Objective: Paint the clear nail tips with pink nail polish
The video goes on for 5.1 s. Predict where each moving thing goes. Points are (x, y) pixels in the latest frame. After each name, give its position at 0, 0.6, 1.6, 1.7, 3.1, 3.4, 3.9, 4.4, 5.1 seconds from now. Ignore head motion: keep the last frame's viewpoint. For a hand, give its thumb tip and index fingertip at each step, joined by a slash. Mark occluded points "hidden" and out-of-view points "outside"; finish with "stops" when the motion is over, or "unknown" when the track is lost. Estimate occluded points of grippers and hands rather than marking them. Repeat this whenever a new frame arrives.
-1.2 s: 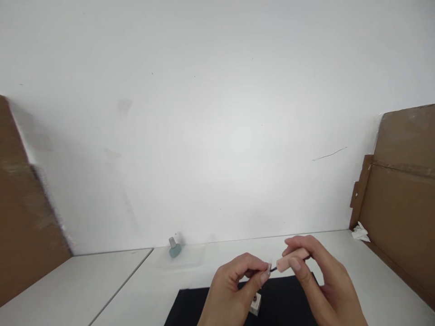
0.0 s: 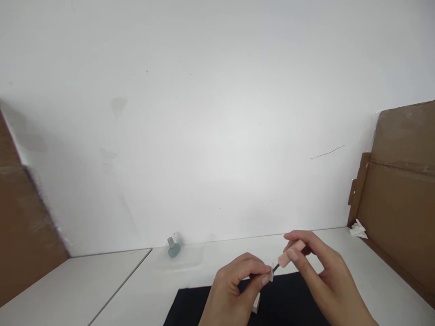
pink nail polish brush cap: (290, 254) (295, 247) (295, 247) (295, 251) (295, 245) (291, 249) (292, 260) (291, 262) (296, 250)
left hand: (267, 271)/(273, 281) (269, 276)/(277, 289) (268, 278)/(275, 289) (268, 279)/(274, 289) (275, 275)/(274, 283) (275, 275)/(273, 288) (270, 275)/(271, 282) (275, 276)/(273, 284) (275, 276)/(274, 284)

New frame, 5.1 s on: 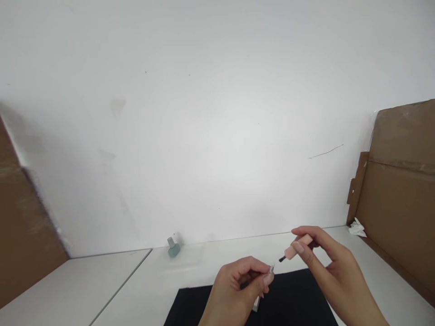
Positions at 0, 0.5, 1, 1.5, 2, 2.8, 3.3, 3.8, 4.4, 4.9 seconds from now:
pink nail polish brush cap: (296, 247) (297, 247) (314, 235) (336, 238) (346, 238) (326, 238) (330, 240) (331, 242) (293, 267) (274, 267)
clear nail tip on a small stand: (272, 269) (274, 273) (273, 275) outside outside outside outside hidden hidden hidden
square white nail polish bottle: (256, 304) (256, 304) (256, 304) (256, 304) (256, 304) (256, 304) (256, 304) (258, 302) (257, 273) (249, 274)
left hand: (276, 273)/(274, 281) (273, 275)/(275, 286) (273, 277)/(274, 279) outside outside outside outside (254, 314)/(260, 297) (264, 277)/(261, 268) (258, 278)/(261, 264)
right hand: (294, 240)/(290, 239) (294, 239)/(290, 241) (313, 228)/(310, 229) (335, 231)/(333, 228) (347, 228)/(343, 228) (324, 231)/(323, 229) (326, 234)/(323, 232) (331, 238)/(324, 234) (292, 267)/(287, 261) (274, 270)/(270, 266)

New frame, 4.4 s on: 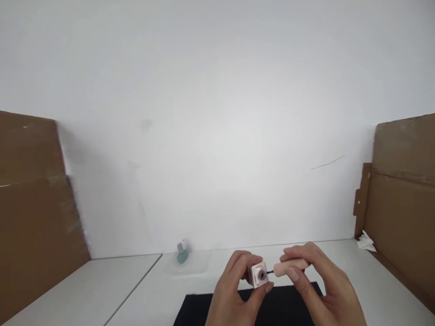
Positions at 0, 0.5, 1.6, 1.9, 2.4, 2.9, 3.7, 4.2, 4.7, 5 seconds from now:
pink nail polish brush cap: (289, 267) (273, 268) (270, 260) (270, 258) (271, 257) (275, 256) (272, 259) stops
square white nail polish bottle: (258, 274) (253, 275) (247, 269) (248, 270) (249, 267) (253, 269) (250, 269) (251, 269) stops
left hand: (265, 280)/(263, 271) (260, 281)/(263, 268) (261, 278)/(250, 264) (256, 257)/(257, 261) (253, 261)/(255, 246) (263, 280)/(255, 254) (256, 278)/(253, 264) (258, 275)/(253, 265) (256, 281)/(255, 267) (257, 280)/(256, 269)
right hand: (288, 267)/(284, 262) (274, 270)/(270, 266) (271, 252)/(270, 255) (273, 254)/(270, 251) (274, 250)/(271, 250) (277, 248)/(275, 255) (273, 255)/(271, 258) (272, 258)/(269, 258) (276, 250)/(274, 252) (274, 258)/(273, 259)

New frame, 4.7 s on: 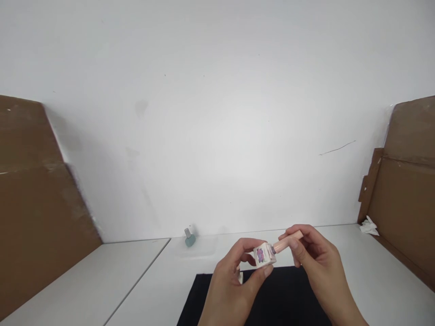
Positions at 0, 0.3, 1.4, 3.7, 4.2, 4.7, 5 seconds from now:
pink nail polish brush cap: (286, 242) (286, 245) (344, 221) (338, 223) (326, 226) (326, 225) (322, 226)
square white nail polish bottle: (264, 254) (265, 255) (276, 269) (272, 285) stops
clear nail tip on a small stand: hidden hidden outside outside outside (271, 309) (246, 277)
left hand: (268, 264)/(266, 251) (269, 263)/(267, 253) (281, 278)/(277, 267) outside outside unknown
right hand: (288, 235)/(285, 237) (287, 243)/(284, 244) (351, 212)/(342, 214) (342, 215)/(336, 215) (329, 217)/(325, 219) (328, 216)/(325, 218) (323, 216)/(320, 220)

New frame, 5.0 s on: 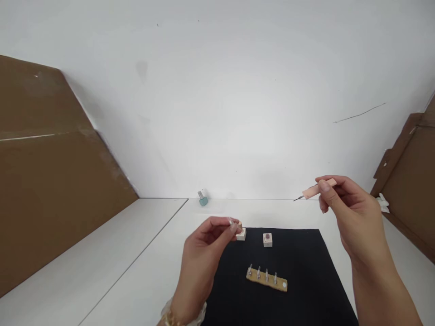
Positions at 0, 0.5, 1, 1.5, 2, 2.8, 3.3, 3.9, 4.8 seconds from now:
pink nail polish brush cap: (317, 189) (305, 188) (285, 205) (291, 202) (288, 206) (293, 199) (292, 200) (289, 203) (288, 206)
clear nail tip on a small stand: (234, 224) (272, 213) (268, 214) (270, 219) (272, 220) (274, 222) (273, 221) (270, 217) (277, 228)
left hand: (242, 223)/(234, 224) (274, 216)/(274, 218) (270, 218)/(270, 219) (272, 223)/(272, 225) (270, 223)/(272, 227) (272, 225)/(273, 229) (274, 224)/(274, 225) (281, 220)/(274, 225) (278, 234)/(276, 234)
right hand: (319, 179)/(317, 184) (313, 179)/(305, 180) (283, 195)/(285, 207) (288, 191)/(291, 206) (284, 195)/(289, 211) (289, 193)/(294, 208) (288, 192)/(293, 206) (286, 192)/(292, 208) (285, 193)/(292, 209)

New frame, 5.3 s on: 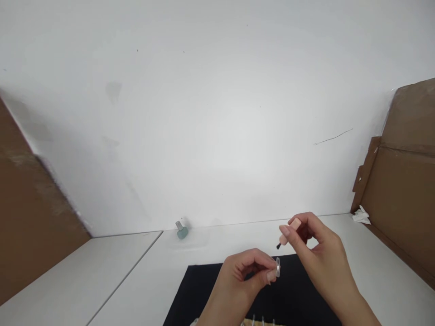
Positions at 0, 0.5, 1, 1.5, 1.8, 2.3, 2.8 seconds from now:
pink nail polish brush cap: (289, 232) (292, 231) (290, 238) (284, 246) (289, 242) stops
left hand: (278, 273)/(278, 276) (277, 271)/(277, 272) (277, 265)/(273, 267) (274, 266)/(274, 266) (274, 267)/(275, 271) (275, 273)/(276, 276) (281, 279)/(279, 280)
right hand: (283, 226)/(291, 242) (286, 225)/(294, 241) (282, 231)/(290, 247) (278, 237)/(287, 251) (281, 234)/(290, 248) stops

